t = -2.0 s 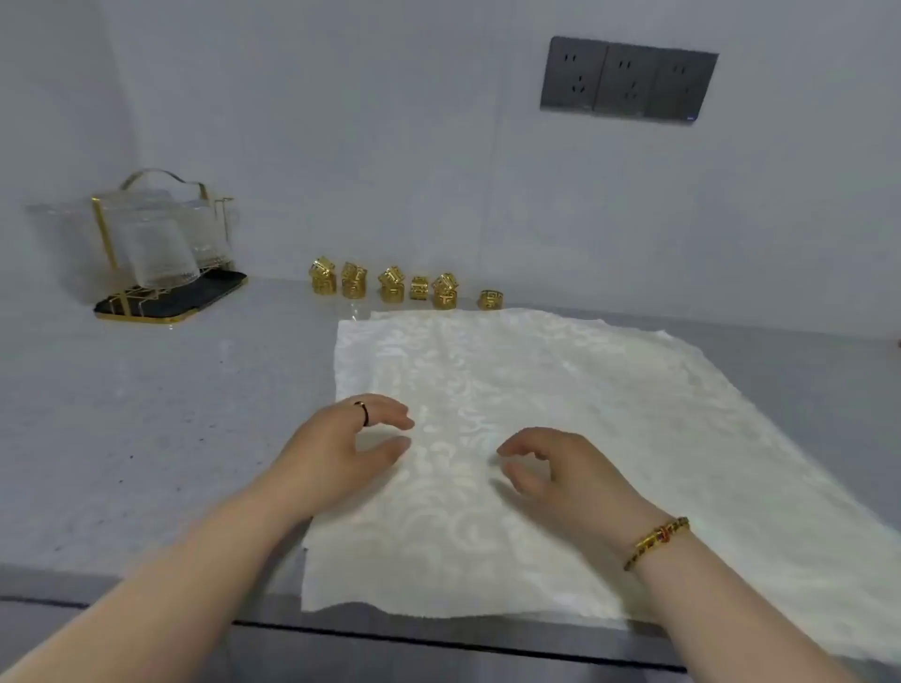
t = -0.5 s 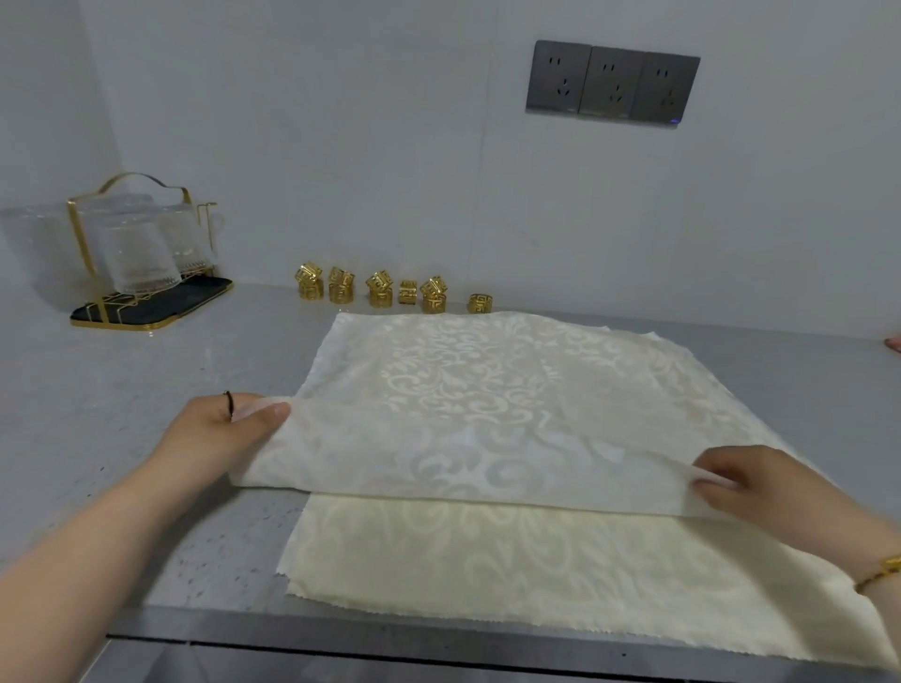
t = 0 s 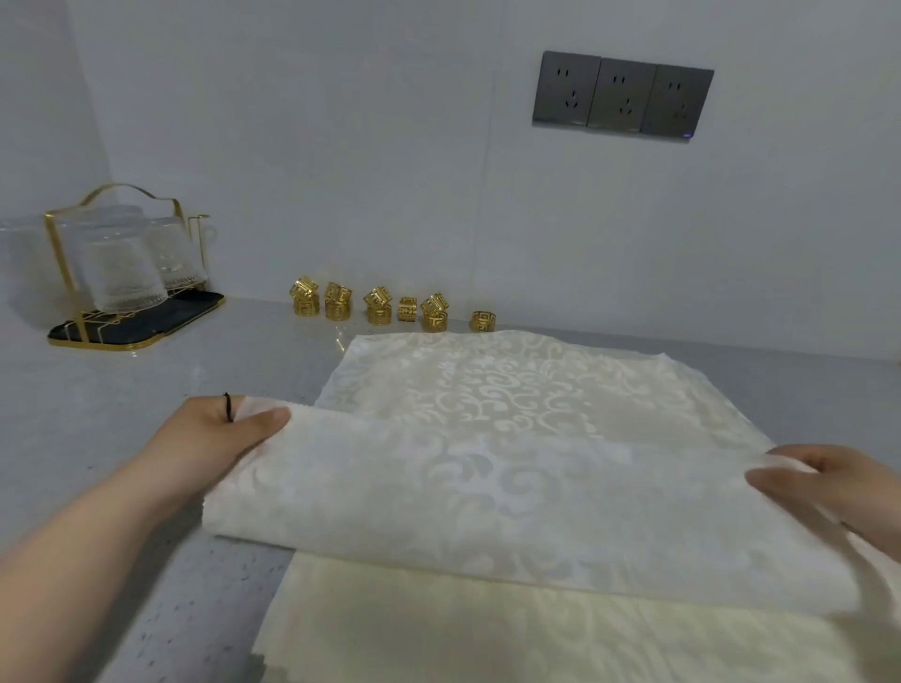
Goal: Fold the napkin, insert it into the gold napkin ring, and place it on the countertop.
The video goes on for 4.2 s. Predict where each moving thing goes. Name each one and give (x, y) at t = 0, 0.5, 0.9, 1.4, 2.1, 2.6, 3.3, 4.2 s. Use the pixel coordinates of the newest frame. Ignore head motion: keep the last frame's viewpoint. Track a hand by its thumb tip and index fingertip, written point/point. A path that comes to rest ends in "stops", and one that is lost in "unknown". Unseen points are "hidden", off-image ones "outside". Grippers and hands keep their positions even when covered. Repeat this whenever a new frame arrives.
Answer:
cream damask napkin: (528, 465) (519, 443) (519, 443) (513, 438) (513, 438) (503, 433) (496, 429) (490, 421)
left hand: (290, 407)/(289, 428) (336, 396)/(315, 412) (365, 369)/(364, 347) (445, 503)/(467, 441) (441, 469)/(462, 431) (434, 480)/(442, 427) (407, 436)/(435, 407) (402, 415)/(376, 336)
right hand: (726, 486)/(738, 486) (708, 450)/(718, 464) (704, 446)/(711, 465) (502, 414)/(497, 401) (484, 401)/(481, 401) (578, 490)/(562, 440) (536, 360)/(530, 346) (507, 364)/(503, 368)

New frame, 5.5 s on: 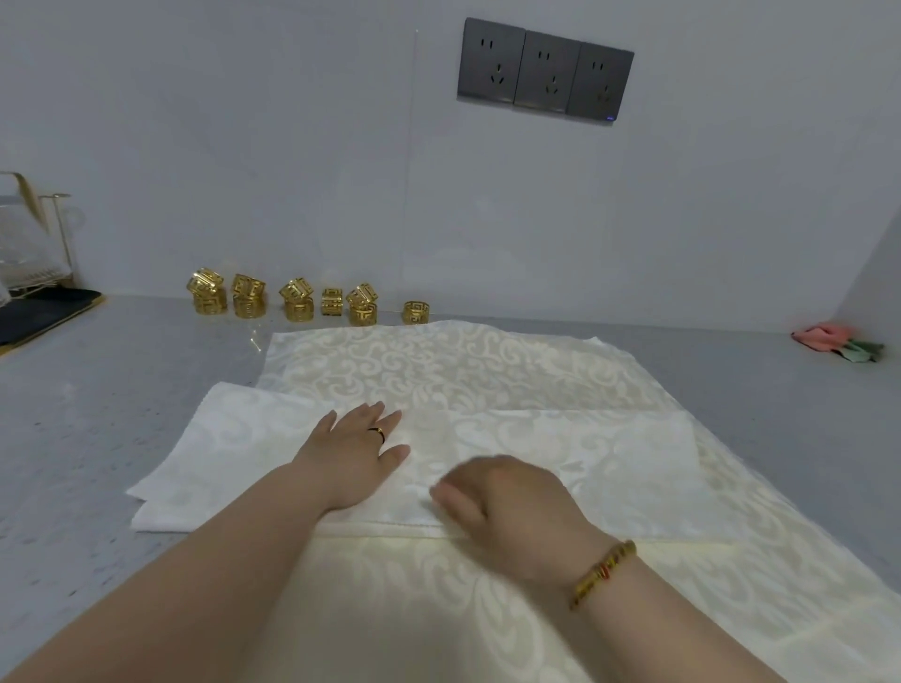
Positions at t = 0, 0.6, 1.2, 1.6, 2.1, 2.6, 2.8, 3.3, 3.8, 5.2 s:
cream damask napkin: (436, 465) (437, 473) (446, 467) (449, 466) (463, 463) (465, 461) (468, 461) (403, 472) (349, 435) (544, 459)
left hand: (405, 439)/(398, 399) (324, 422)/(309, 389) (271, 503)/(266, 438) (272, 508)/(254, 455) (290, 409)/(273, 387) (258, 402)/(246, 417) (247, 421)/(219, 425) (168, 382)/(175, 402) (373, 300)/(378, 318) (494, 553)/(489, 439)
right hand: (415, 478)/(433, 486) (477, 449)/(494, 413) (427, 524)/(414, 537) (441, 526)/(430, 519) (433, 538)/(426, 523) (454, 523)/(425, 490) (454, 523)/(445, 518) (409, 550)/(402, 568) (394, 295)/(362, 350) (629, 444)/(624, 441)

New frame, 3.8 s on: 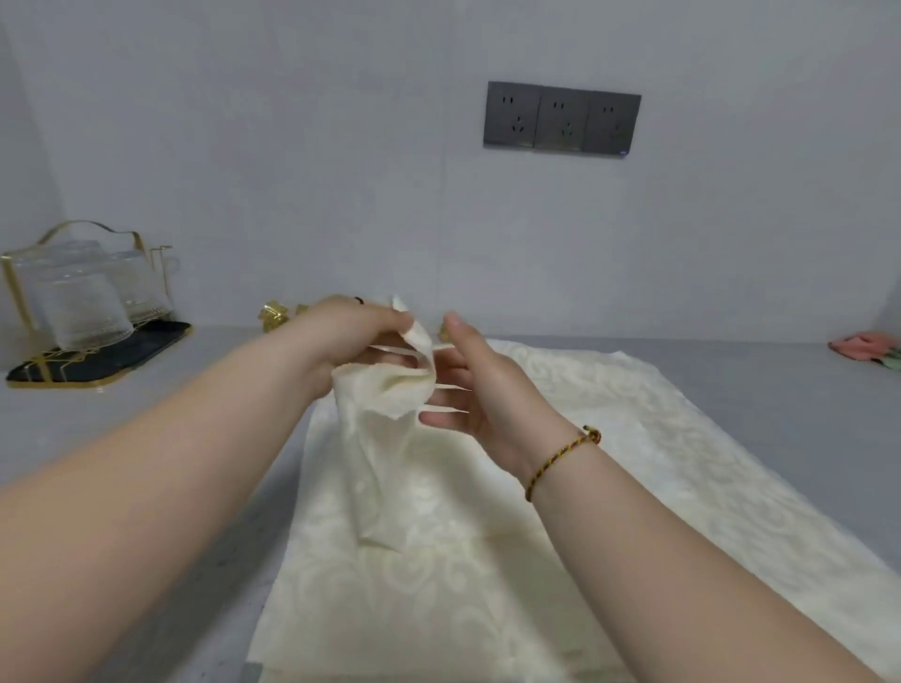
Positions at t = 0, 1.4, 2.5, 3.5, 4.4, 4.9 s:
cream damask napkin: (401, 423) (561, 453) (557, 463) (477, 499) (468, 502) (454, 493)
left hand: (416, 321)/(421, 334) (512, 510)/(513, 435) (476, 537)/(495, 546) (379, 444)/(405, 420) (424, 592)/(433, 571) (430, 588)/(435, 600)
right hand: (433, 317)/(410, 358) (642, 443)/(640, 442) (608, 488)/(604, 459) (483, 479)/(495, 479) (531, 504)/(556, 526) (471, 438)/(484, 412)

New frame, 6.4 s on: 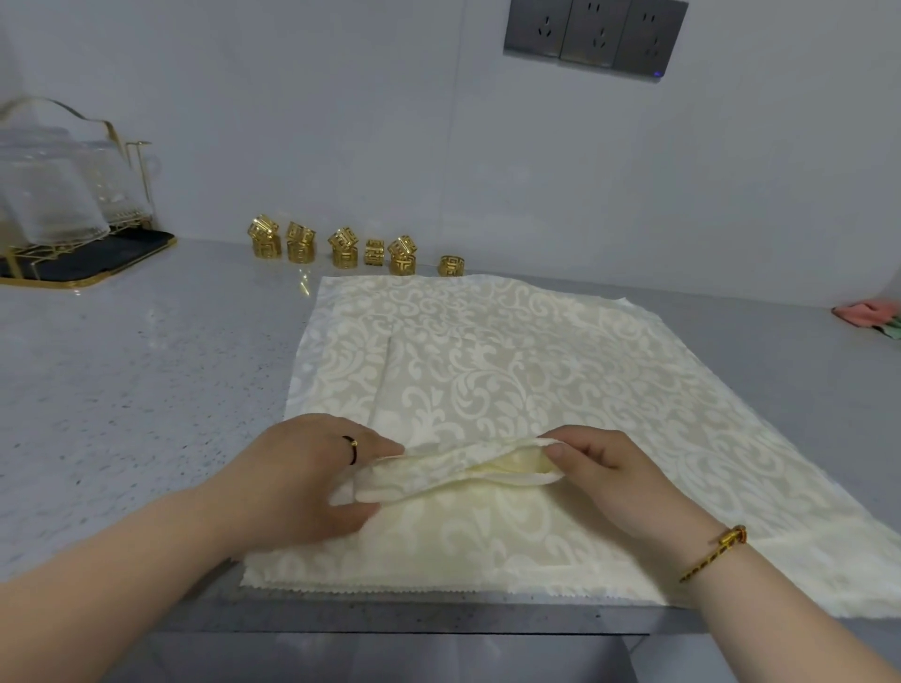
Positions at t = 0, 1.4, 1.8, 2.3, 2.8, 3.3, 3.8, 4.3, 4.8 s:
cream damask napkin: (458, 430) (458, 408) (445, 412) (446, 414) (455, 410) (451, 396) stops
left hand: (390, 517)/(428, 442) (386, 414)/(353, 427) (387, 416)/(359, 418) (379, 411)/(376, 449) (368, 459)/(376, 449) (384, 395)/(353, 409) (399, 363)/(391, 359) (381, 404)/(402, 402) (396, 372)/(399, 356)
right hand: (537, 437)/(516, 461) (518, 444)/(538, 463) (504, 415)/(507, 408) (528, 443)/(523, 441) (517, 473)/(505, 427) (510, 396)/(540, 423) (511, 393)/(514, 374) (507, 428)/(484, 398) (513, 387)/(517, 385)

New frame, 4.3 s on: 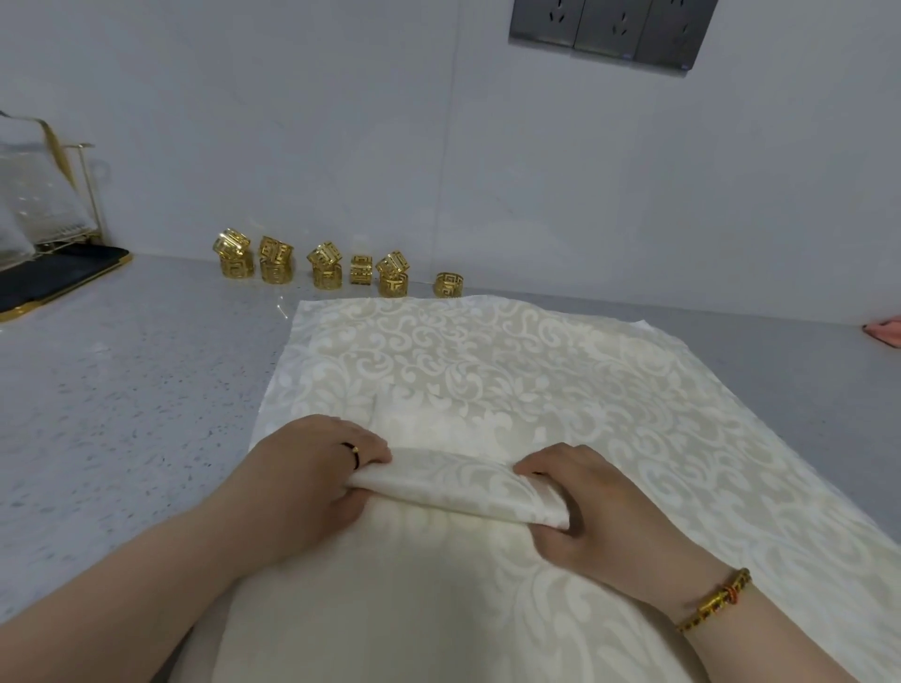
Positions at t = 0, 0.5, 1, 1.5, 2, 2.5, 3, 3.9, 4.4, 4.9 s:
cream damask napkin: (453, 479) (458, 478) (454, 478) (448, 499) (469, 508) (469, 499) (451, 502) (292, 394) (289, 390) (287, 385)
left hand: (364, 490)/(392, 479) (382, 447)/(386, 430) (401, 520)/(423, 411) (417, 525)/(397, 502) (470, 489)/(433, 518) (482, 480)/(479, 435) (489, 490)/(482, 480) (325, 365)/(323, 354) unknown
right hand: (531, 530)/(496, 476) (533, 462)/(540, 461) (507, 522)/(495, 448) (499, 511)/(511, 504) (515, 503)/(519, 527) (507, 469)/(512, 477) (544, 436)/(534, 458) (464, 316)/(459, 309) (456, 282)/(452, 277) (460, 273)/(457, 276)

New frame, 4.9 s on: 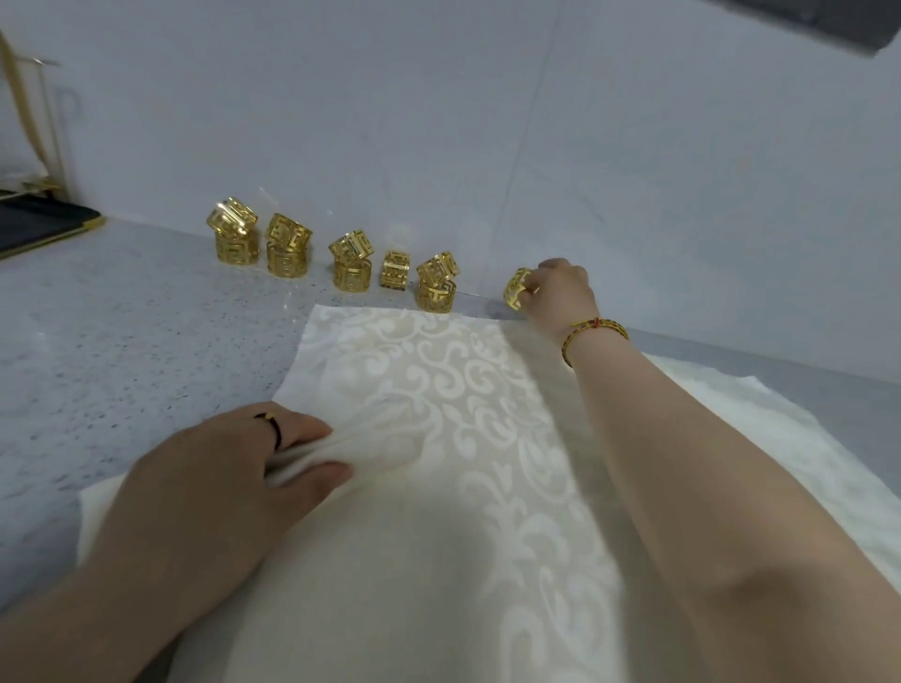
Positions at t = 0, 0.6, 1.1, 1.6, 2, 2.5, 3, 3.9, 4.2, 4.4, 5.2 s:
cream damask napkin: (282, 462) (285, 502) (298, 562) (376, 622) (414, 675) (431, 673) (429, 645) (453, 612) (464, 623) (465, 622) (405, 636)
gold napkin ring: (520, 289) (570, 583) (589, 561) (604, 569) (559, 614) (545, 620) (512, 634) (410, 602) (421, 614) (421, 616) (441, 615)
left hand: (352, 453)/(330, 453) (377, 485)/(351, 432) (395, 518)/(370, 510) (506, 629)/(486, 653) outside/(513, 620) outside (512, 659)/(471, 579) (483, 637)/(460, 505) (495, 665)/(483, 511) outside/(484, 528) outside/(366, 617)
right hand: (530, 290)/(523, 293) (579, 586)/(541, 546) (565, 572)/(578, 501) (550, 622)/(608, 507) (514, 673)/(579, 567) (514, 672)/(563, 553) (535, 595)/(538, 603) (569, 553)/(594, 581) (572, 565)/(638, 618) (592, 563)/(649, 609) outside/(429, 569)

